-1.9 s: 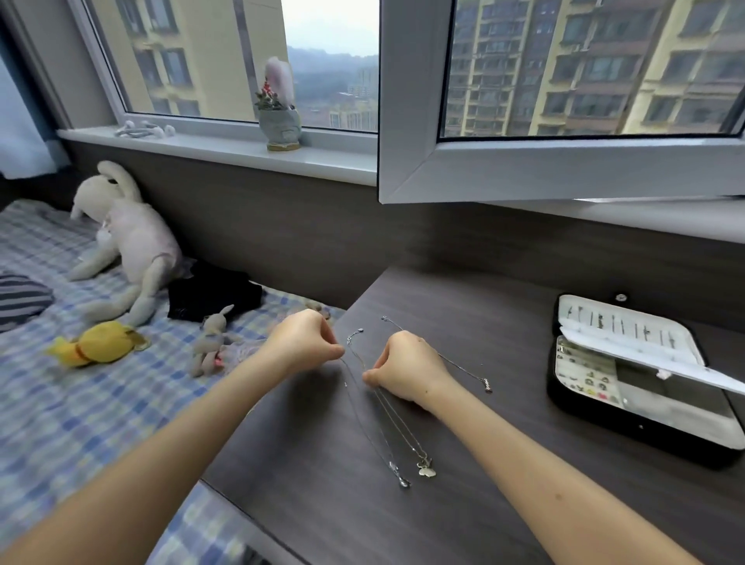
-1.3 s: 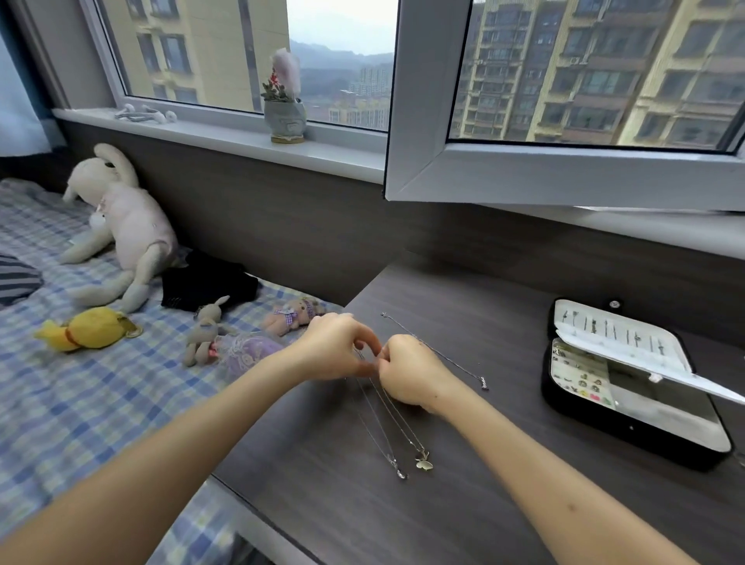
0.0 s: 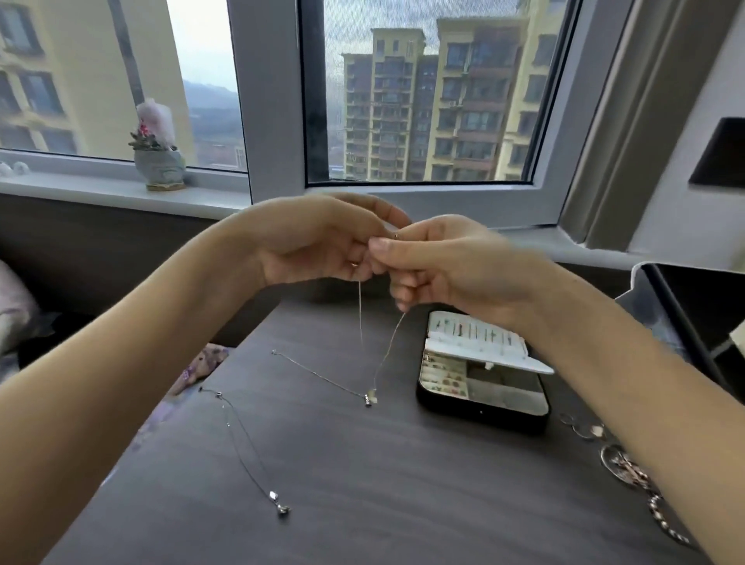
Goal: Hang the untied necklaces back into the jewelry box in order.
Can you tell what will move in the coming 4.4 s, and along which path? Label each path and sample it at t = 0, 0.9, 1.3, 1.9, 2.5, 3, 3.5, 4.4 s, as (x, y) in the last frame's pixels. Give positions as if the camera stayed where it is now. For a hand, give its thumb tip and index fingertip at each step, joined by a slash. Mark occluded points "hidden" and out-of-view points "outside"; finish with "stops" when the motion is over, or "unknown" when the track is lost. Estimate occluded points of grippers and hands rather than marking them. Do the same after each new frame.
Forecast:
necklace with butterfly pendant: (377, 350) (518, 280) (492, 270) (491, 270) (486, 298) (476, 305) stops
left hand: (392, 248)/(414, 235) (463, 325)/(466, 328) (468, 329)/(456, 335) (462, 326)/(462, 332) stops
right hand: (364, 246)/(365, 278) (503, 183)/(502, 215) (494, 185)/(491, 214) (497, 169)/(492, 197) (478, 255)/(483, 274) (474, 282)/(483, 289) (478, 275)/(492, 285) (474, 288)/(508, 309)

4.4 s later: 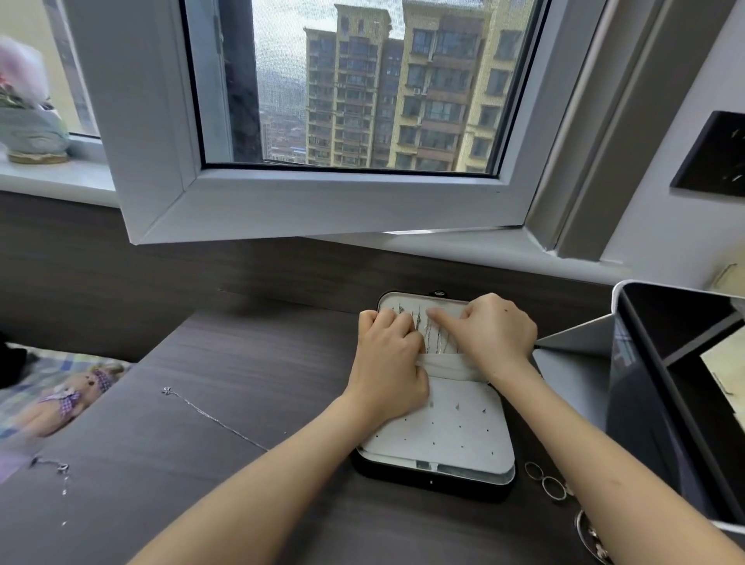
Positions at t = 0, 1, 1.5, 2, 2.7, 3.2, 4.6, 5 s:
black jewelry box with white lining: (435, 398) (437, 410) (445, 405) (445, 405) (445, 405) (445, 405) (435, 413) (436, 404)
thin necklace with silver drop pendant: (64, 492) (64, 492) (64, 492) (64, 492) outside outside (441, 292) (422, 275)
left hand: (413, 363)/(412, 362) (413, 353)/(419, 348) (103, 386)/(118, 391) (81, 472)/(44, 502) (66, 483)/(57, 463) (62, 443)/(57, 457) (387, 337)/(387, 341) (388, 336)/(385, 351)
right hand: (428, 305)/(469, 333) (421, 320)/(465, 350) (221, 425)/(253, 431) (97, 457)/(113, 446) (99, 449)/(85, 467) (90, 447)/(81, 432) (440, 161)/(435, 189) (418, 165)/(415, 189)

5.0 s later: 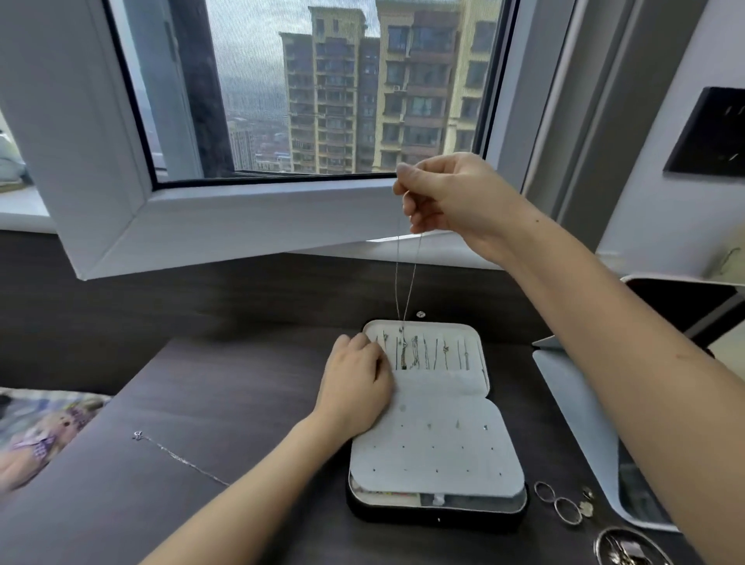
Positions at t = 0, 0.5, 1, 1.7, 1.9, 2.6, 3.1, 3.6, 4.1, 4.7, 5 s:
black jewelry box with white lining: (433, 425) (431, 414) (431, 416) (429, 416) (429, 415) (428, 420) (433, 447) (419, 484) stops
thin necklace with silver drop pendant: (405, 291) (398, 303) (392, 341) (389, 338) (391, 339) (391, 351) hidden hidden hidden hidden hidden
silver necklace with cylinder pendant: (186, 461) (186, 461) (186, 461) (186, 461) (186, 461) (186, 461) (186, 461) (186, 461) (145, 444) (173, 548) outside
left hand: (378, 352)/(376, 368) (379, 369)/(382, 371) (378, 370)/(382, 370) (373, 375)/(382, 371) (373, 376)/(382, 372) (374, 372)/(382, 367) (355, 364)/(367, 359) (126, 428)/(130, 432) (139, 419)/(141, 420) (149, 400)/(147, 415) (168, 399)/(172, 408)
right hand: (392, 168)/(391, 195) (389, 200)/(388, 224) (386, 283)/(392, 296) (417, 327)/(430, 323) (399, 312)/(432, 302) (397, 357)/(434, 309) (463, 394)/(466, 404) (230, 474)/(251, 472) (178, 419)/(185, 411) (157, 455)/(148, 457) (163, 463)/(166, 473)

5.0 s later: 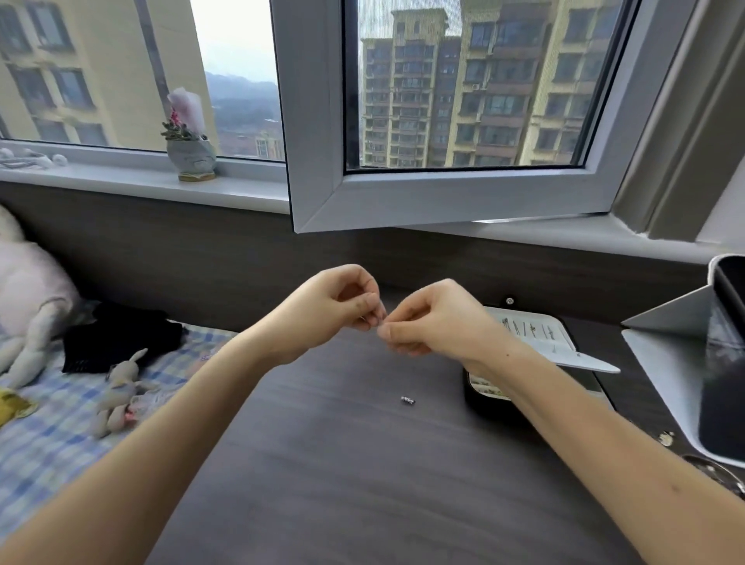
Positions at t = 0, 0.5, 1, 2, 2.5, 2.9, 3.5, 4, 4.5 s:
black jewelry box with white lining: (536, 367) (536, 367) (536, 367) (536, 367) (536, 367) (536, 367) (540, 349) (542, 335) (543, 336)
silver necklace with cylinder pendant: (393, 367) (401, 368) (431, 397) (458, 362) (499, 271) (573, 272) (561, 273) (558, 277) (556, 298)
left hand: (375, 297)/(376, 303) (393, 280)/(396, 291) (435, 354)/(421, 316) (442, 328)/(462, 304) (462, 304)/(474, 290) (496, 307)/(511, 313) (518, 327)/(513, 326) (519, 330)/(521, 328) (520, 331)/(521, 330)
right hand: (375, 331)/(379, 335) (401, 302)/(416, 314) (438, 343)/(442, 356) (457, 351)/(452, 354) (523, 221)/(517, 240) (569, 131)/(567, 157) (571, 189)/(561, 199) (563, 213)/(555, 223) (543, 262)/(548, 271)

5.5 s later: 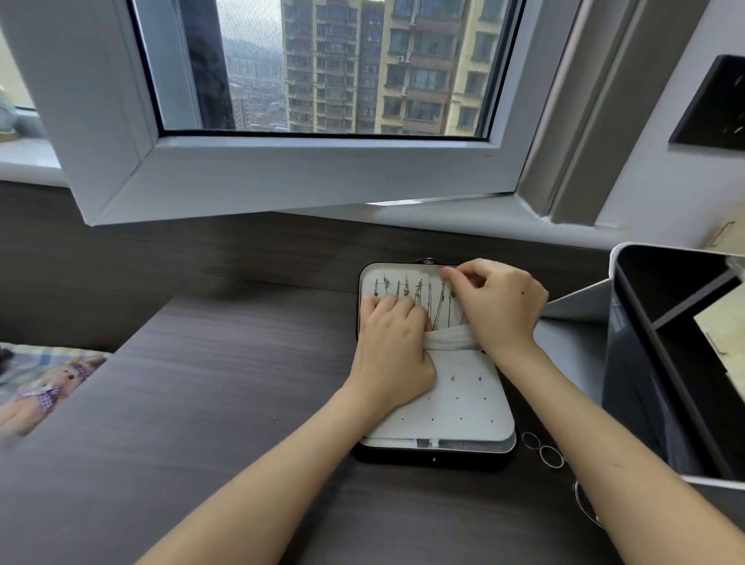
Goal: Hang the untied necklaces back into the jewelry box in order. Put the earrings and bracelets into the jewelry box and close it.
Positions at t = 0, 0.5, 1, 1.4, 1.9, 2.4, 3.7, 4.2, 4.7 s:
black jewelry box with white lining: (434, 367) (434, 368) (434, 365) (433, 365) (430, 371) (372, 445) (348, 476) (345, 477) (349, 486)
plain silver bangle: (587, 504) (587, 504) (587, 504) (587, 504) (587, 504) (587, 504) (548, 484) (366, 467) (374, 474)
left hand: (417, 344)/(419, 338) (418, 344)/(418, 339) (416, 345)/(418, 339) (416, 347)/(418, 339) (412, 344)/(419, 332) (350, 369)/(374, 372) (258, 428)/(264, 417) (293, 455)/(323, 458) (293, 461)/(326, 473)
right hand: (446, 261)/(452, 272) (434, 277)/(445, 282) (447, 263)/(463, 278) (445, 291)/(459, 299) (487, 303)/(483, 298) (432, 389)/(433, 393) (557, 485)/(569, 503) (367, 505)/(383, 509) (616, 515)/(628, 488)

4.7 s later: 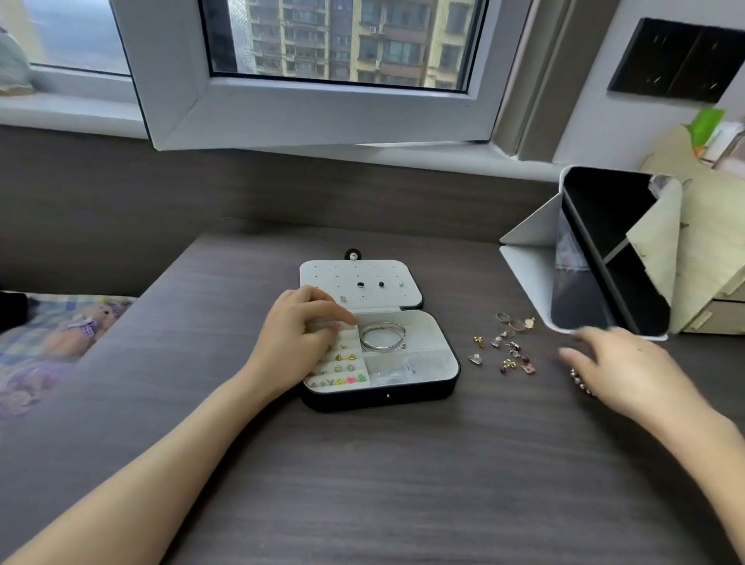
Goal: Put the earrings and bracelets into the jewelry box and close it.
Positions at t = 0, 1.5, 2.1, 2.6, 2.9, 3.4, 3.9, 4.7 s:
beaded silver bracelet: (581, 381) (391, 331) (385, 336) stops
pair of silver rings: (509, 322) (509, 322) (509, 322) (509, 322) (507, 321) (503, 319) (493, 312) (346, 290)
left hand: (332, 323)/(359, 323) (367, 340)/(384, 329) (358, 315)/(365, 319) (380, 341)/(390, 338) (372, 339)/(378, 345) (358, 316)/(378, 308) (345, 307)/(354, 312) (340, 289)/(345, 281)
right hand: (559, 349)/(569, 337) (423, 313)/(408, 320) (398, 305)/(389, 306) (403, 326)/(414, 341) (441, 295)/(456, 315) (506, 322)/(509, 322) (490, 306)/(492, 313) (343, 281)/(347, 299)

